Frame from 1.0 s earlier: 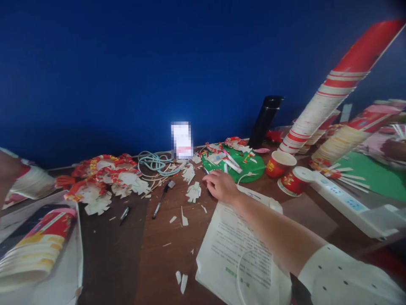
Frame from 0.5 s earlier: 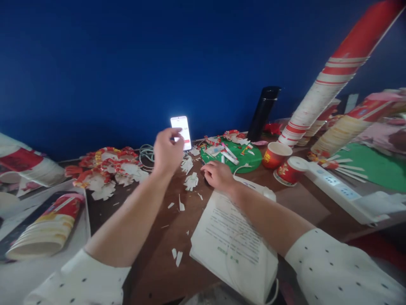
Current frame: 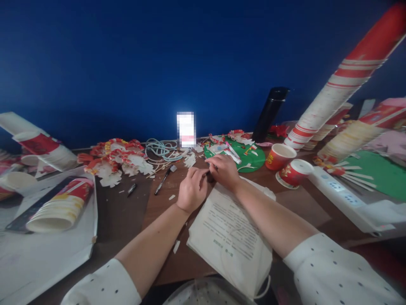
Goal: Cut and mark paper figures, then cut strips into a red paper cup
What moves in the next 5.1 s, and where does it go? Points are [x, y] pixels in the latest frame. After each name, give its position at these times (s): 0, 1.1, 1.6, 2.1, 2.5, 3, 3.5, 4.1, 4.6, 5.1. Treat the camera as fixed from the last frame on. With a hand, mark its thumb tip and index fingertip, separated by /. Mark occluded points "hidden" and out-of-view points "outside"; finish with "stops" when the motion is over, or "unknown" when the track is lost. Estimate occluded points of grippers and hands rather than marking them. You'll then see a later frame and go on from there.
short stack of red and yellow paper cups: [62, 206] [62, 206] [62, 206] [62, 206] [62, 206] [62, 206] [66, 205] [70, 204] [61, 218] [56, 218]
red paper cup with pierced white base: [295, 173] [295, 173] [289, 172] [282, 177] [280, 182] stops
left hand: [204, 179]/[208, 171] [203, 182]/[208, 175] [204, 181]/[210, 176] [205, 181]/[210, 177] [198, 177]/[197, 172] [178, 169]/[177, 163] unknown
right hand: [212, 163]/[206, 162] [283, 167]/[296, 159] [273, 174]/[295, 157] [262, 163]/[272, 140] [189, 152]/[188, 143] [192, 157]/[191, 147] [188, 162]/[183, 156] [188, 163]/[182, 159] stops

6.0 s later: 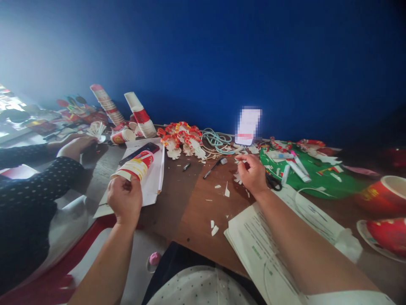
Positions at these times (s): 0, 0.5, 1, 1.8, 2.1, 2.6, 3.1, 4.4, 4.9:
red paper cup with yellow rim: [126, 177] [134, 176] [163, 165] [251, 153] [251, 152] [249, 148] [243, 145] [240, 141] [246, 152]
short stack of red and yellow paper cups: [138, 165] [149, 165] stops
black-handled scissors: [273, 182] [273, 182] [273, 182] [273, 182] [273, 182] [273, 182] [273, 182] [266, 156] [265, 175]
round pink paper cap: hidden hidden [184, 152] [260, 144] [260, 143] [255, 139] [246, 134] [243, 131] [256, 143]
left hand: [132, 179]/[129, 188] [138, 179]/[134, 186] [160, 190]/[154, 196] [250, 166]/[249, 166] [240, 155]/[242, 158] [241, 157]/[243, 156] [234, 152]/[237, 152] [235, 152]/[236, 152] [243, 158]/[242, 160]
right hand: [242, 162]/[236, 158] [241, 162]/[236, 159] [252, 154]/[249, 148] [250, 151]/[250, 151] [251, 150]/[251, 149] [247, 151]/[248, 146] [277, 148]/[278, 147] [264, 164]/[265, 157] [273, 163]/[276, 157]

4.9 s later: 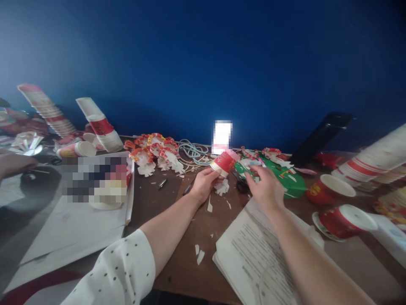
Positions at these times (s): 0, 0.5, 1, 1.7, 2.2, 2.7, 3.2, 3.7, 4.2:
red paper cup with yellow rim: [224, 164] [231, 170] [231, 170] [233, 171] [231, 172] [242, 177] [230, 166] [231, 167] [234, 168]
round pink paper cap: [232, 155] [242, 165] [240, 165] [242, 165] [242, 166] [263, 167] [276, 156] hidden hidden
left hand: [222, 170]/[221, 172] [230, 182]/[233, 179] [229, 181]/[229, 182] [231, 182]/[229, 188] [231, 182]/[227, 186] [230, 180]/[228, 186] [218, 167]/[217, 172] [219, 169]/[219, 172] [222, 172]/[220, 175]
right hand: [248, 172]/[249, 167] [248, 172]/[248, 169] [248, 174]/[248, 168] [251, 174]/[251, 175] [245, 174]/[250, 172] [269, 168]/[270, 168] [284, 161]/[283, 160] [261, 185]/[258, 186] unknown

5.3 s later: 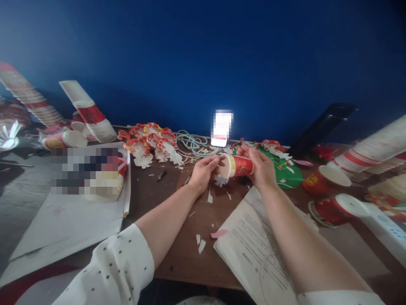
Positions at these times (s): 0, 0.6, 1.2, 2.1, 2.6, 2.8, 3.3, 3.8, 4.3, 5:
red paper cup with yellow rim: [238, 166] [225, 157] [224, 157] [222, 155] [212, 151] [207, 149] [207, 147] [212, 145] [227, 154] [236, 162]
black-handled scissors: [243, 176] [243, 176] [243, 176] [243, 176] [243, 176] [241, 172] [247, 160] [249, 152] [249, 155] [259, 157]
left hand: [220, 156]/[225, 160] [225, 163]/[227, 160] [227, 166]/[228, 163] [225, 163]/[225, 161] unknown
right hand: [250, 149]/[242, 148] [242, 158]/[242, 148] [244, 156]/[243, 157] [250, 154]/[248, 159] [248, 157]/[250, 160] [245, 175]/[247, 171] [245, 166]/[245, 159] [245, 158]/[245, 151] [238, 159]/[240, 153] [248, 159]/[249, 150]

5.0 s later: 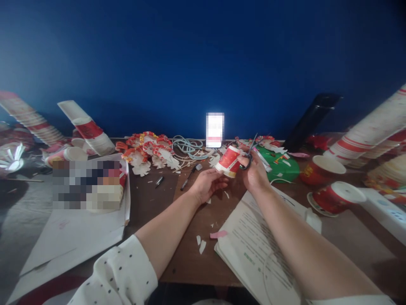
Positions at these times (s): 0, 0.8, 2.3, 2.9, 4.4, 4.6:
red paper cup with yellow rim: [229, 162] [232, 163] [230, 161] [227, 161] [213, 151] [215, 151]
black-handled scissors: [249, 154] [251, 158] [255, 158] [251, 153] [247, 152] [236, 159]
left hand: [224, 172]/[226, 172] [226, 171]/[226, 174] [224, 169]/[224, 172] [223, 170]/[224, 170] [208, 162]/[207, 164] [210, 163]/[210, 163]
right hand: [240, 157]/[241, 148] [242, 154]/[244, 155] [247, 149]/[251, 150] [243, 155]/[246, 146] [236, 156]/[239, 152] [226, 159]/[227, 157]

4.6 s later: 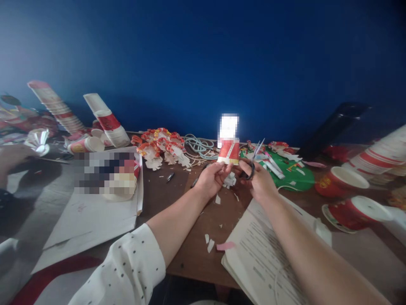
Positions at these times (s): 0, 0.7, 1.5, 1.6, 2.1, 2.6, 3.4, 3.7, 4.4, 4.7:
red paper cup with yellow rim: [229, 152] [214, 143] [224, 150] [223, 149] [222, 150] [225, 151] [230, 154] stops
black-handled scissors: [252, 162] [240, 172] [230, 175] [229, 174] [229, 174] [229, 172] [236, 169] [237, 169] [242, 169] [244, 169]
left hand: [223, 163]/[223, 164] [212, 157]/[212, 156] [221, 159]/[221, 165] [222, 160]/[222, 165] [220, 161]/[222, 164] [223, 161]/[225, 168] [229, 166]/[229, 170] [231, 170]/[230, 171] [228, 166]/[226, 169] [229, 165]/[226, 170]
right hand: [241, 161]/[241, 159] [230, 167]/[230, 168] [220, 178]/[220, 175] [220, 177]/[220, 174] [221, 177]/[220, 176] [222, 175]/[223, 175] [227, 171]/[229, 172] [229, 169]/[230, 172] [233, 167]/[238, 175] [234, 166]/[240, 175]

